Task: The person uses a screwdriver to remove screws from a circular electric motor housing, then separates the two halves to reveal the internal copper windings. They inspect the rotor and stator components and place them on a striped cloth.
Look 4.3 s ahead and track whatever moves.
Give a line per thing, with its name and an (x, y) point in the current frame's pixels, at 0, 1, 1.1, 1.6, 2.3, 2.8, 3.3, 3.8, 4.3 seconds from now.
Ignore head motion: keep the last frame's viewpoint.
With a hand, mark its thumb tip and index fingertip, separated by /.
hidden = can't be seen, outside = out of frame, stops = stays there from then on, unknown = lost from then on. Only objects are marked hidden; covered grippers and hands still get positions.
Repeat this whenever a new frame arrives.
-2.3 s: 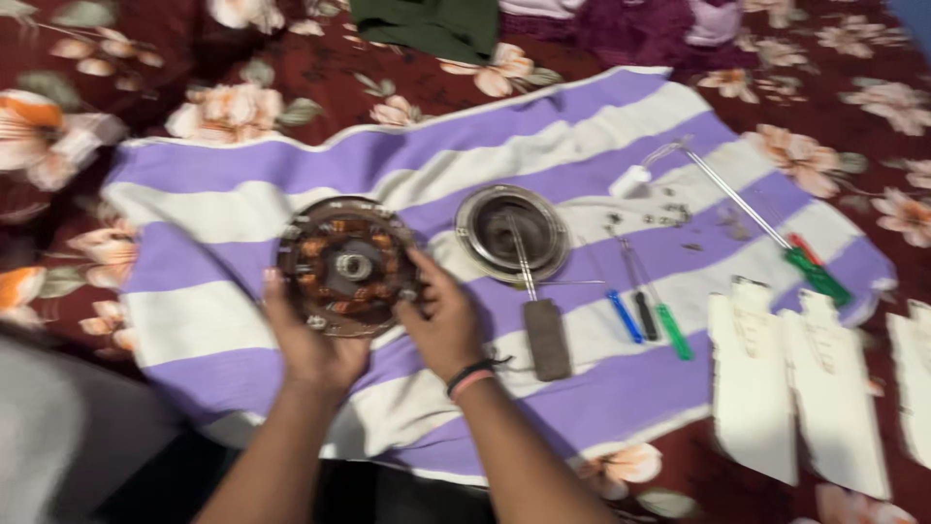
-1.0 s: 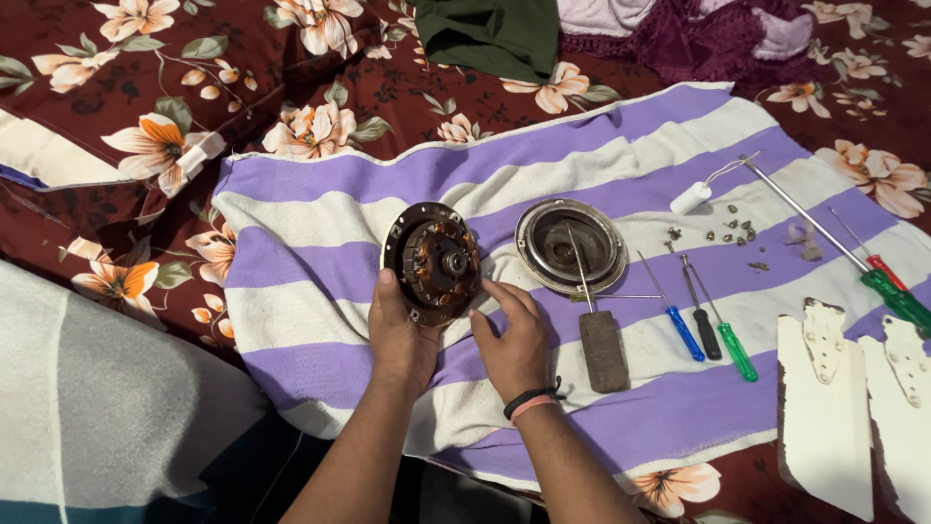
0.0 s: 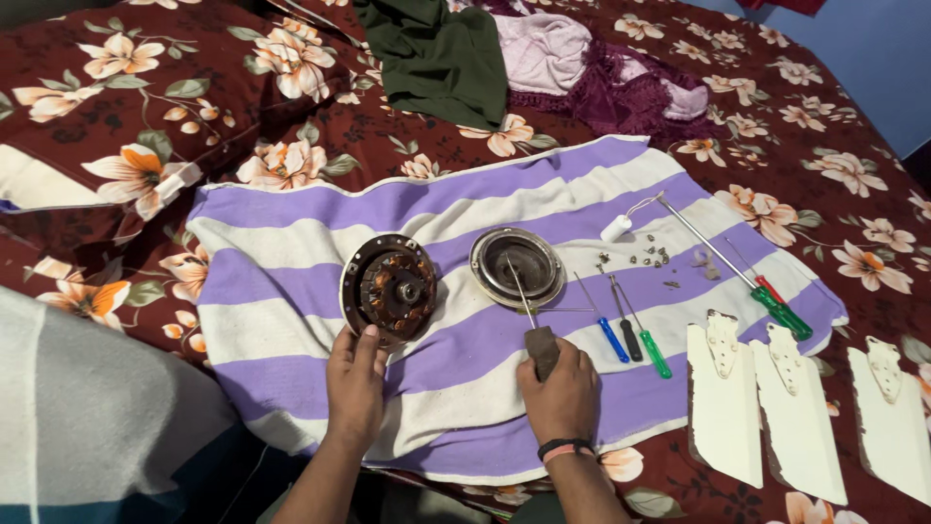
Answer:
round metal motor cover with rotor ring: (518, 268) (518, 268) (518, 268) (518, 268) (518, 268) (504, 265) (513, 261) (504, 265) (497, 290)
screwdriver with thick brown handle: (540, 339) (586, 325) (593, 324) (580, 326) (567, 330) (561, 333) (564, 330) stops
left hand: (369, 328)/(375, 315) (366, 329)/(376, 317) (365, 329)/(375, 316) (374, 332)/(373, 317) (413, 360)/(402, 351) (458, 265)/(475, 268) (473, 264)/(470, 253) (446, 266)/(470, 255) (440, 275)/(476, 262)
right hand: (527, 360)/(556, 339) (572, 357)/(575, 334) (583, 353)/(580, 337) (587, 339)/(573, 353) (567, 356)/(568, 337) (556, 363)/(563, 340) (562, 360)/(566, 342) stops

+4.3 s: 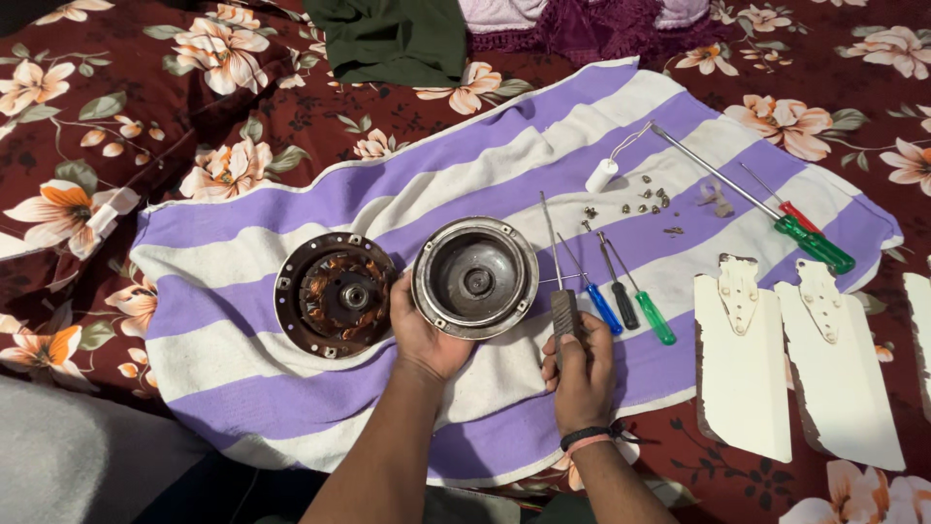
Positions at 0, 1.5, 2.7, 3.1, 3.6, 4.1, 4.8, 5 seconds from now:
motor half with copper windings: (336, 294) (336, 294) (335, 310) (331, 310) (342, 311) (358, 303) (428, 249) (429, 240)
round metal motor cover with rotor ring: (476, 278) (227, 417) (222, 409) (223, 409) (229, 401) (225, 380) (285, 260) (285, 262)
screwdriver with thick brown handle: (564, 307) (537, 318) (523, 316) stops
left hand: (411, 270)/(450, 249) (132, 447)/(237, 377) (143, 446)/(225, 380) (142, 446)/(227, 378) (144, 431)/(230, 366) (124, 410)/(213, 343) (204, 276)/(274, 231) (212, 275)/(279, 234)
right hand: (568, 339)/(567, 317) (541, 358)/(553, 340) (352, 243)/(351, 284) (341, 244)/(340, 285) (386, 255)/(356, 278) (415, 259)/(363, 278) (485, 251)/(437, 229) (475, 238)/(433, 217)

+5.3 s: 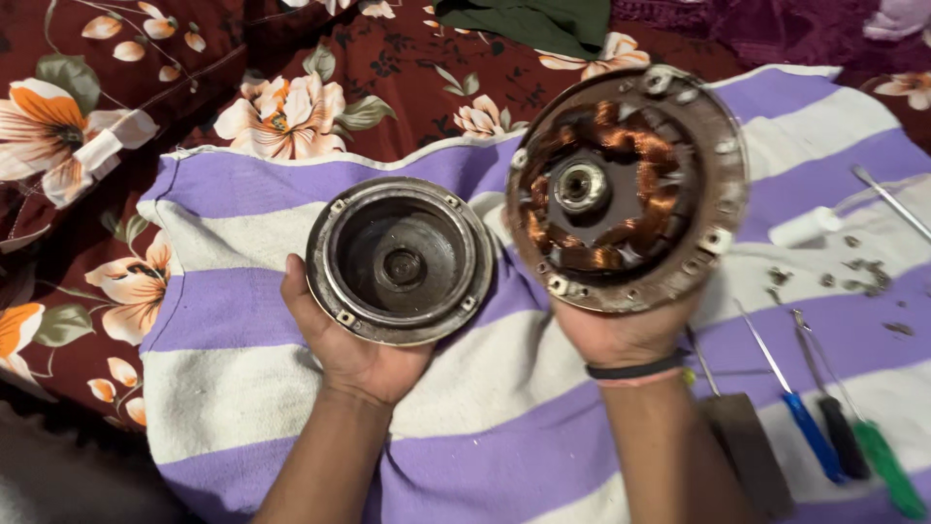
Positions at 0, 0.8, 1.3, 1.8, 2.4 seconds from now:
motor half with copper windings: (626, 189) (685, 158) (702, 163) (680, 150) (646, 153)
round metal motor cover with rotor ring: (400, 262) (497, 158) (529, 162) (486, 183) (511, 182)
left hand: (287, 255)/(379, 210) (398, 127)/(497, 92) (480, 144)/(527, 112) (458, 161)/(517, 161) (490, 210)/(533, 161)
right hand: (722, 204)/(641, 141) (748, 185)/(699, 122) (714, 193)/(671, 141) (595, 218)/(620, 147) (603, 211)/(617, 144)

